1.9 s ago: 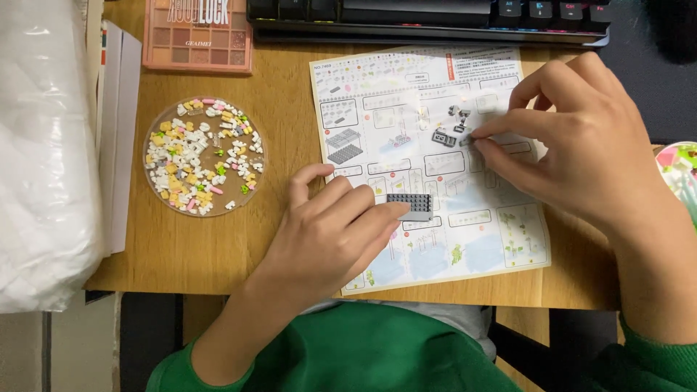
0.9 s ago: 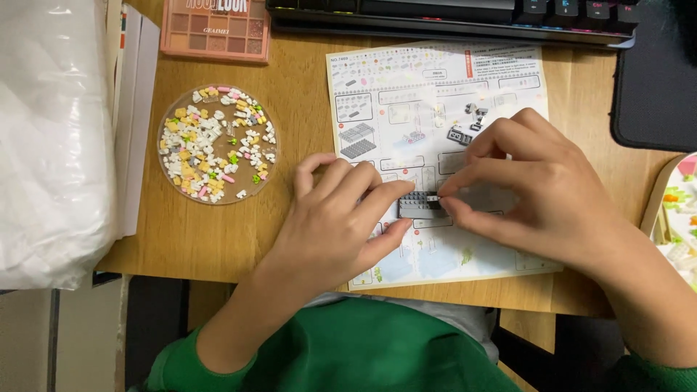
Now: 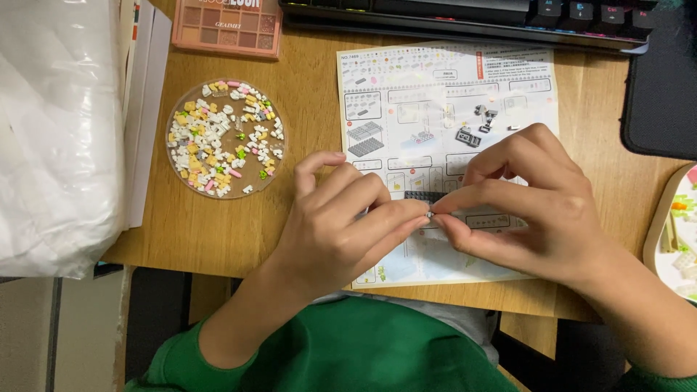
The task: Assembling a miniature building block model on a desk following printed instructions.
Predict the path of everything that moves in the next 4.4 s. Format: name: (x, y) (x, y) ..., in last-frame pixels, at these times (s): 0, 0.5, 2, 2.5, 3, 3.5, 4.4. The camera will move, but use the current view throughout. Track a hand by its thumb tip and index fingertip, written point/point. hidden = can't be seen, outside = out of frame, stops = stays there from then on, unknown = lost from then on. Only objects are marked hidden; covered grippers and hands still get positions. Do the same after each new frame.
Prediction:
tiny grey brick: (430, 215) (438, 198) hidden (447, 197) stops
left hand: (425, 208)/(415, 209) (421, 214)/(410, 181) (421, 211)/(420, 215) (425, 207)/(423, 210) (428, 208)/(424, 211) (429, 208)/(422, 214) (414, 201)/(418, 213)
right hand: (436, 216)/(442, 202) (447, 201)/(450, 187) (454, 206)/(449, 200) (459, 227)/(446, 206) (462, 217)/(449, 203) (459, 223)/(448, 205) (522, 118)/(506, 100)

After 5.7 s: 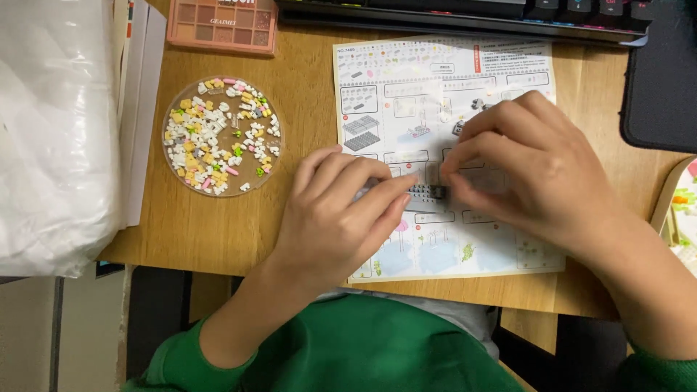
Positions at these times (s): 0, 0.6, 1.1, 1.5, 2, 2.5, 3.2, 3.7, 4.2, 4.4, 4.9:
tiny dark grey brick: (438, 192) (431, 191) (418, 201) (421, 203) (441, 194) stops
left hand: (404, 189)/(411, 182) (408, 202)/(408, 185) (417, 201)/(408, 196) (417, 200)/(409, 198) (414, 203)/(418, 185) (414, 199)/(419, 188) (417, 203)/(419, 189) stops
right hand: (444, 173)/(452, 161) (443, 195)/(439, 180) (429, 203)/(428, 190) (429, 202)/(430, 192) (451, 198)/(450, 187) (448, 201)/(455, 189) (446, 192)/(454, 186) (457, 215)/(452, 203) (464, 205)/(452, 196) (456, 206)/(453, 196) (464, 214)/(449, 200)

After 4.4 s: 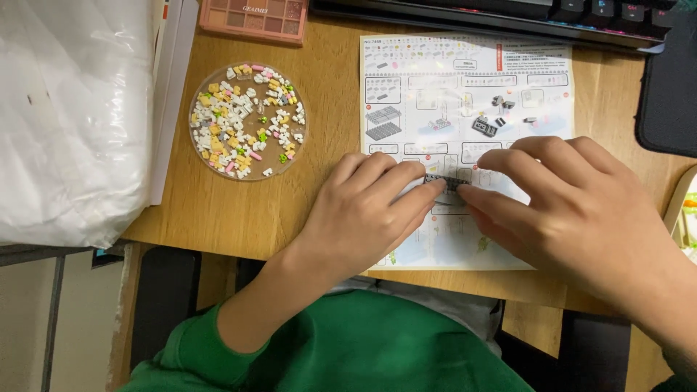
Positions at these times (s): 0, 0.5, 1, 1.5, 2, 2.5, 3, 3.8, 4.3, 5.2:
small dark grey brick: (500, 122) (500, 122) (500, 122) (495, 121) (461, 184) (452, 182) (455, 180) (451, 183) (450, 189) (447, 190)
left hand: (430, 190)/(437, 187) (431, 193)/(438, 185) (428, 192)/(437, 185) (432, 194)/(433, 186) (426, 193)/(437, 184) (424, 184)/(439, 182) (448, 203)/(445, 167) (446, 202)/(442, 168) (447, 201)/(442, 169) (428, 192)/(435, 187)
right hand: (473, 200)/(471, 189) (481, 207)/(467, 194) (530, 120)/(532, 109) (508, 122)/(503, 111) (473, 185)/(463, 178) (475, 185)/(457, 176) (472, 188)/(460, 178) (463, 193)/(463, 179) (459, 193)/(469, 171) (458, 190)/(467, 175)

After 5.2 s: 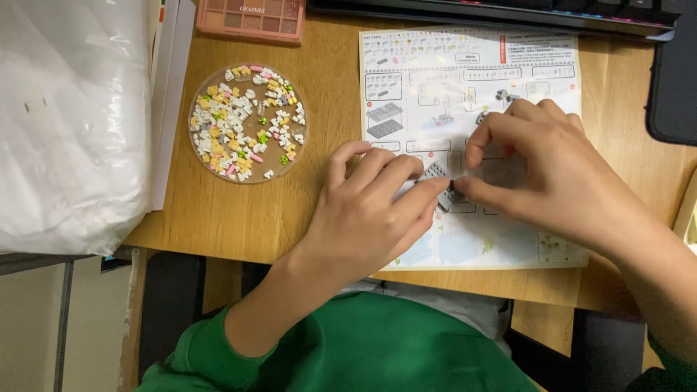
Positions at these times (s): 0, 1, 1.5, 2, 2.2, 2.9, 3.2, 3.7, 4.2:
tiny grey block piece: (513, 98) (513, 98) (509, 95) (461, 176) (460, 178) (458, 185) (459, 184) (457, 187) (462, 183)
left hand: (432, 189)/(439, 185) (445, 194)/(427, 190) (440, 193)/(431, 186) (441, 190)/(433, 185) (440, 189)/(432, 186) (438, 187)/(421, 194) (436, 185)/(423, 195) (429, 187)/(437, 187) (433, 191)/(442, 182)
right hand: (464, 187)/(472, 172) (553, 112)/(534, 101) (521, 96)/(520, 92) (467, 178)/(467, 170) (466, 182)/(466, 175) (469, 186)/(472, 186) (473, 183)/(482, 195) (470, 185)/(479, 192) (505, 113)/(499, 105)

